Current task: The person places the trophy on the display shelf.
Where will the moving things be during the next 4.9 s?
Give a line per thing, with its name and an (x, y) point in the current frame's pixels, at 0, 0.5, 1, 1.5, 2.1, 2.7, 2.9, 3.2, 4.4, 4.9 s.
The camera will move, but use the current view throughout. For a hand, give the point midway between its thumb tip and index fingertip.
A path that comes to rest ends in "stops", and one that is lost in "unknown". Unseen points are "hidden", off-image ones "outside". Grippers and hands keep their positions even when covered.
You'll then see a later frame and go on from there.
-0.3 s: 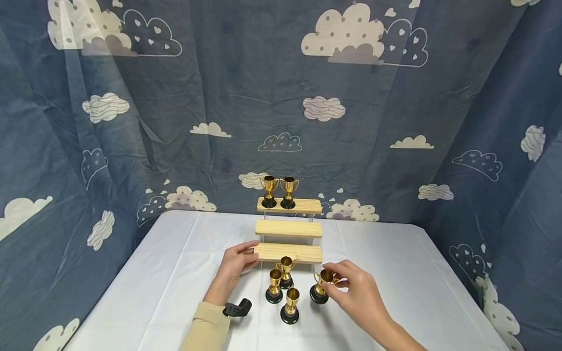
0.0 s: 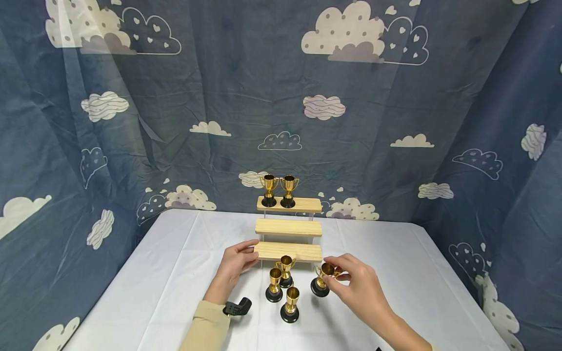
small gold trophy with black base: (323, 280) (325, 271) (327, 262) (326, 254) (326, 244) (326, 236) (326, 232) (326, 229) (322, 214) (320, 207)
right hand: (331, 268) (333, 259) (334, 251) (335, 243) (335, 233) (335, 225) (335, 221) (335, 218) (331, 204) (329, 196)

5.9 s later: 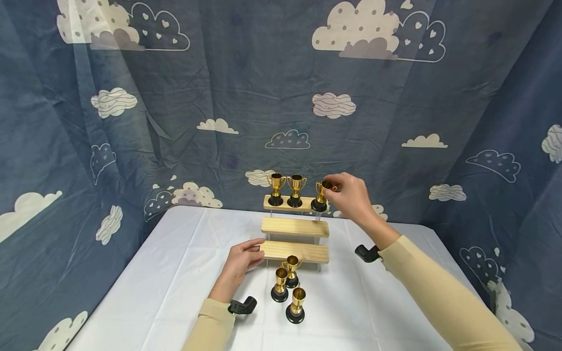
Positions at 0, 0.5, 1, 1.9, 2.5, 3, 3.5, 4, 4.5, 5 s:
right hand: (332, 185) (329, 181) (326, 179) (322, 179) (323, 178) (324, 177) (328, 178) (334, 184) (335, 198) (335, 216)

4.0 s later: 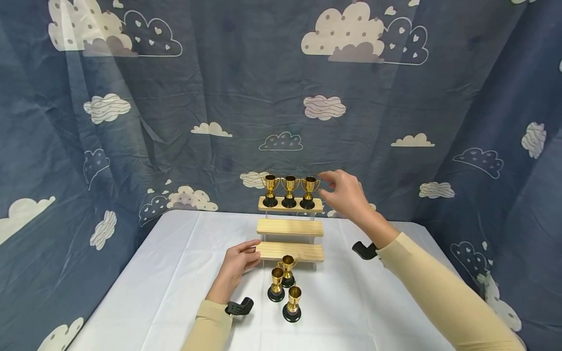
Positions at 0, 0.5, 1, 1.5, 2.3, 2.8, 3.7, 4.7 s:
right hand: (326, 184) (327, 197) (328, 214) (324, 234) (312, 268) (305, 280) (300, 289) (300, 296)

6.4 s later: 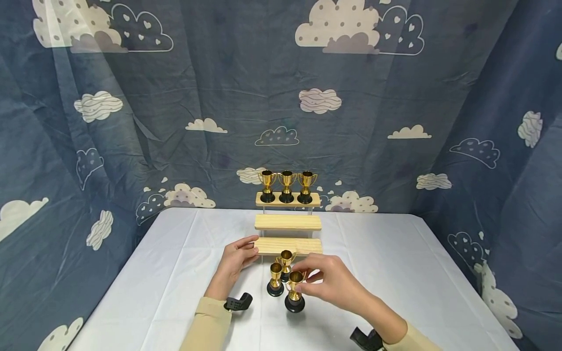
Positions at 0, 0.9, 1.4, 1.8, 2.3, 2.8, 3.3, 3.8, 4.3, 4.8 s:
small gold trophy with black base: (295, 292) (292, 276) (288, 261) (286, 251) (284, 238) (285, 223) (284, 215) (280, 210) stops
right hand: (300, 278) (297, 263) (295, 249) (293, 240) (292, 226) (293, 210) (292, 202) (288, 197) stops

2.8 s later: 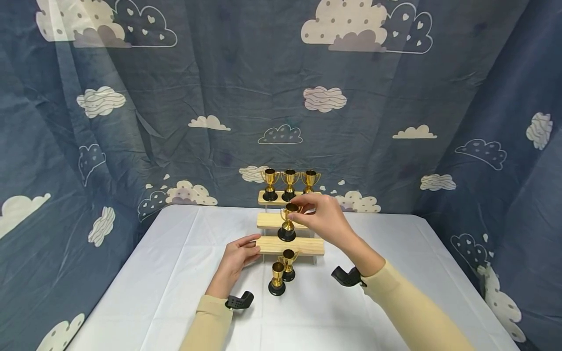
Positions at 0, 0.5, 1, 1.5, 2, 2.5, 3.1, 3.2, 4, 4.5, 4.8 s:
small gold trophy with black base: (288, 222) (287, 214) (284, 209) stops
right hand: (296, 210) (295, 201) (291, 196) (288, 197) (288, 198) (286, 197) (286, 197) (286, 197) (288, 195) stops

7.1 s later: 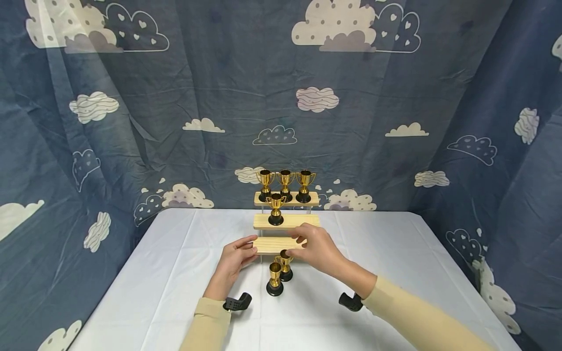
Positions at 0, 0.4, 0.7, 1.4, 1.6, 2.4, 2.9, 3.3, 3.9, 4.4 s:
small gold trophy with black base: (285, 265) (285, 265) (285, 265) (286, 265) (286, 265) (291, 264) (293, 263) (294, 260) (296, 254) (297, 249)
right hand: (294, 243) (294, 251) (292, 254) (291, 256) (292, 256) (297, 254) (300, 253) (301, 250) (303, 246) (304, 240)

